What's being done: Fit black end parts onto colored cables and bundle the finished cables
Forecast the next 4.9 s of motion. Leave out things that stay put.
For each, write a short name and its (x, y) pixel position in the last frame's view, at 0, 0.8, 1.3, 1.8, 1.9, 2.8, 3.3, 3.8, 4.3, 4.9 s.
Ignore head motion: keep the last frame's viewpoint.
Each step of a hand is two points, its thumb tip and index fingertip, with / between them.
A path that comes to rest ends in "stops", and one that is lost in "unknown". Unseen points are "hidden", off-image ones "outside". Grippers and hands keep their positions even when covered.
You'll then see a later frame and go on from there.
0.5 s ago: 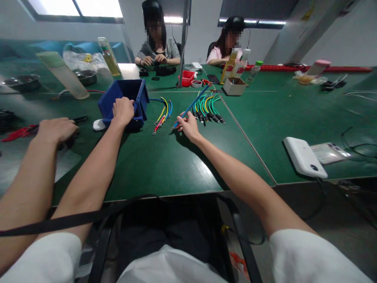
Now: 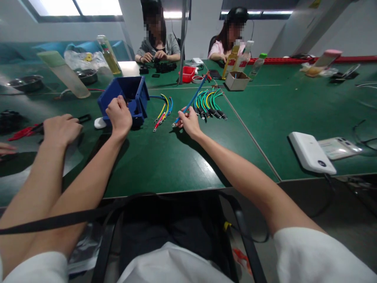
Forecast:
left hand: (120, 97)/(127, 105) (152, 111)/(153, 119) (163, 120)/(163, 125) (163, 121)/(164, 126) (164, 122)/(164, 127) (166, 124)/(166, 127) (170, 127)/(170, 129) (169, 126)/(170, 128) (170, 125)/(170, 127) (172, 124)/(171, 125)
right hand: (178, 110)/(181, 111) (177, 109)/(183, 109) (175, 111)/(185, 106) (174, 113)/(182, 109) (174, 113)/(182, 109) (170, 115)/(177, 118) (171, 114)/(180, 117) (170, 115)/(179, 116) (168, 116)/(178, 116) (166, 118)/(176, 119)

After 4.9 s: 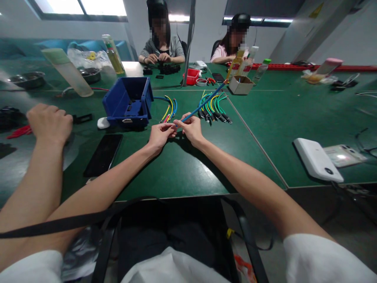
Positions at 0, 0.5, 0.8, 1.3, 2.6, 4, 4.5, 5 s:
blue cable with ring terminal: (203, 105) (204, 108) (200, 111) (202, 109) (203, 114) stops
left hand: (179, 127)/(177, 127) (179, 131)/(178, 125) (177, 130)/(178, 126) (178, 128)/(178, 123) (176, 128)/(176, 124) (177, 131)/(176, 129) (172, 122)/(174, 121) (172, 127)/(175, 124)
right hand: (173, 120)/(182, 122) (175, 120)/(183, 122) (174, 118)/(181, 123) (173, 120)/(181, 124) (171, 123)/(176, 125) (173, 127)/(176, 127) (178, 117)/(181, 121) (176, 120)/(181, 122)

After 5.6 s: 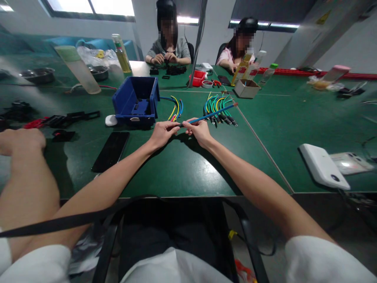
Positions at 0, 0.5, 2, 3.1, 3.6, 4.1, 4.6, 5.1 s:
right hand: (182, 122)/(185, 124) (185, 118)/(186, 122) (182, 121)/(186, 124) (182, 124)/(187, 125) (182, 123)/(187, 124) (183, 120)/(188, 122) (186, 119)/(192, 116) (192, 113)/(196, 112)

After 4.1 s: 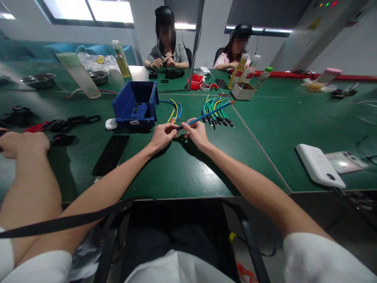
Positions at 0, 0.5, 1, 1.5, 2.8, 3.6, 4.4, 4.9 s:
blue cable with ring terminal: (206, 115) (205, 112) (203, 112) (198, 110) (181, 104) (194, 105) (203, 100) (210, 104)
black end sleeve: (179, 127) (181, 130) (181, 131) (185, 136) hidden hidden hidden hidden
left hand: (178, 131)/(180, 129) (181, 134)/(181, 131) (180, 135)/(180, 132) (185, 135)/(184, 136) (181, 126)/(176, 128) (193, 118)/(195, 121) (191, 126)/(194, 127) (172, 127)/(173, 125)
right hand: (182, 123)/(187, 125) (185, 122)/(190, 119) (190, 116)/(194, 115) (186, 119)/(189, 116) (186, 120)/(184, 127) (200, 113)/(200, 120) (202, 112)/(198, 115) (213, 114)/(212, 117)

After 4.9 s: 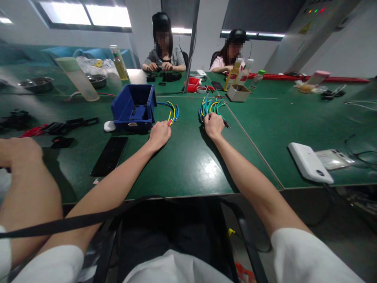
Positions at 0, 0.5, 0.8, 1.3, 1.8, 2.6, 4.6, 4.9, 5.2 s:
blue cable with ring terminal: (206, 105) (200, 109) stops
long yellow cable with ring terminal: (174, 112) (173, 114) (173, 117) (173, 119) (168, 116) (194, 113) (201, 114) stops
left hand: (169, 128)/(170, 126) (166, 127)/(167, 123) (164, 127)/(166, 125) (167, 129)/(164, 127) (165, 122)/(166, 121) (184, 130)/(184, 128) (144, 114)/(142, 114) (145, 113)/(144, 114) (143, 117)/(145, 115)
right hand: (208, 116)/(208, 118) (208, 118)/(208, 120) (207, 120)/(208, 120) (208, 121)/(209, 120) (208, 119)/(209, 119) (182, 121)/(183, 124) (186, 120)/(191, 121) stops

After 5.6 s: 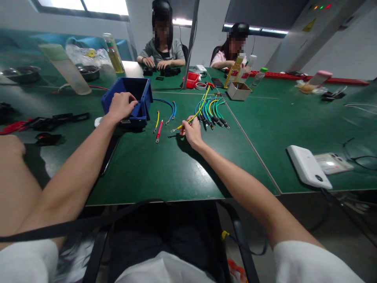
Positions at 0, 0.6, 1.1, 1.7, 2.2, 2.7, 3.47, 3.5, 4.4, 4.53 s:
long yellow cable with ring terminal: (197, 113) (206, 107) (211, 109) (211, 107) (200, 110) (207, 106) (204, 106) (204, 107) (209, 109) (210, 110)
black end sleeve: (146, 113) (161, 122) (165, 126) (168, 127) stops
right hand: (183, 122)/(187, 120) (183, 116)/(183, 120) (182, 117)/(185, 120) (176, 122)/(186, 120) (176, 122)/(187, 120) (177, 121)/(188, 119) (175, 122)/(185, 121) (174, 122)/(185, 121) (174, 123)/(180, 125) (174, 123)/(180, 124)

